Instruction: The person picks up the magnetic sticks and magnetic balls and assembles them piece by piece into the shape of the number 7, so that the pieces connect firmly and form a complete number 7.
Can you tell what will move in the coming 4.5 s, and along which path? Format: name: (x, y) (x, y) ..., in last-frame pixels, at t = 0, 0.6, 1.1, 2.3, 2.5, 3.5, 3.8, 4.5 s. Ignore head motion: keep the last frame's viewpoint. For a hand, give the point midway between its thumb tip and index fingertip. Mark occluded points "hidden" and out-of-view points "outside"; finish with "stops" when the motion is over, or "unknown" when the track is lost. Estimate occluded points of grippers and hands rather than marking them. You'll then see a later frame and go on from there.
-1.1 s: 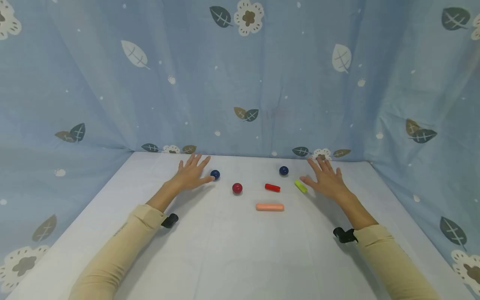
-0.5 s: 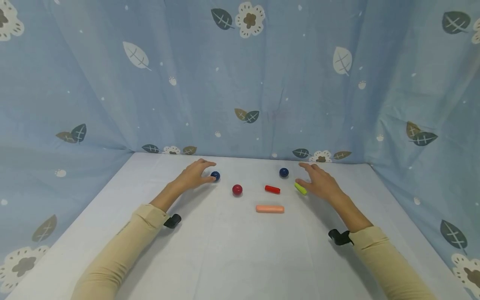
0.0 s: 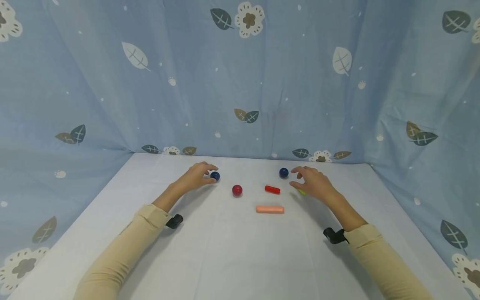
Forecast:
blue magnetic ball: (215, 176) (216, 176) (217, 176) (225, 175) (225, 175) (235, 176) stops
left hand: (214, 176) (215, 177) (215, 177) (223, 176) (225, 177) (234, 177) stops
right hand: (291, 180) (282, 185) (277, 188) (274, 193) stops

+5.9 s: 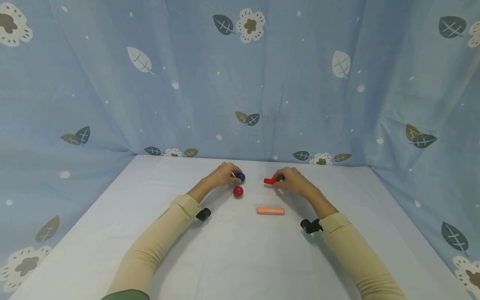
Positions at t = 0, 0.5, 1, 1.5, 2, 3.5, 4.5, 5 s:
short red magnetic stick: (271, 181) (270, 181) (268, 180) (265, 179) (264, 179) (259, 179) (255, 179) (254, 178)
right hand: (272, 184) (271, 184) (268, 183) (267, 182) (265, 181) (259, 182) (255, 181) (254, 181)

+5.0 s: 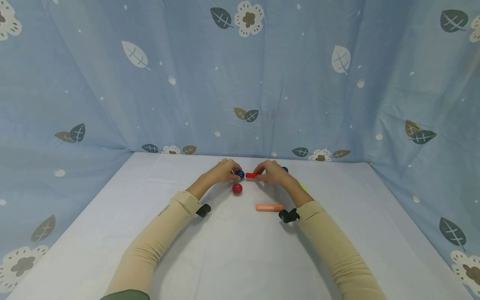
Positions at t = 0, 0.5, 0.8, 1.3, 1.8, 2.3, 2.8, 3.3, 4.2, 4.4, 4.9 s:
right hand: (253, 178) (253, 178) (253, 178) (252, 178) (252, 178) (258, 177) (270, 183) (277, 184) (287, 175) stops

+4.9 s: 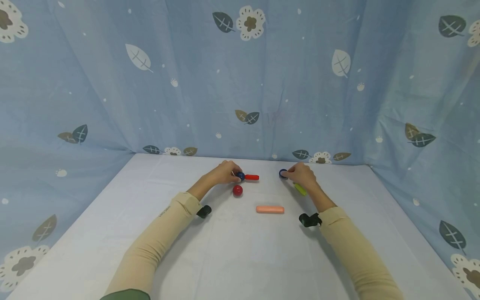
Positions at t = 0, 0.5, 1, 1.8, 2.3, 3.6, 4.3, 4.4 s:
blue magnetic ball: (283, 173) (283, 174) (282, 173) (282, 173) (281, 173) (274, 177) stops
right hand: (285, 175) (283, 173) (280, 173) (279, 172) (279, 173) (270, 178) stops

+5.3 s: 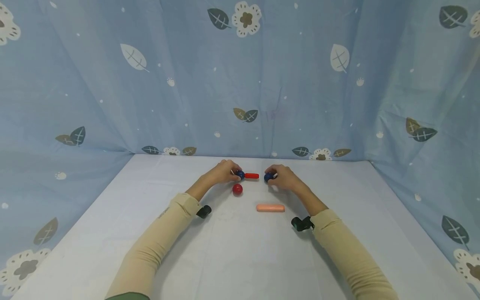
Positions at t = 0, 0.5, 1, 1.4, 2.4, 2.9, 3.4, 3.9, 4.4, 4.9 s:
right hand: (265, 178) (263, 177) (262, 177) (260, 176) (260, 177) (265, 179) (276, 183) (286, 185) (298, 186) (301, 185)

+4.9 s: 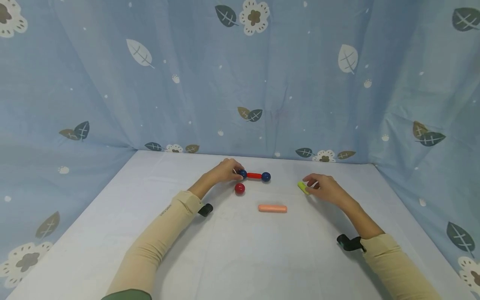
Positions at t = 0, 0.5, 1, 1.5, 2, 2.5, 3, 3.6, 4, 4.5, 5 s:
short yellow-green magnetic stick: (304, 188) (303, 188) (302, 189) (300, 189) (300, 190) (300, 189) (300, 188) (298, 186) (296, 187) (294, 186) (292, 186)
right hand: (305, 186) (304, 187) (304, 187) (301, 187) (301, 191) (301, 192) (300, 192) (299, 190) (297, 190) (294, 190) (292, 190)

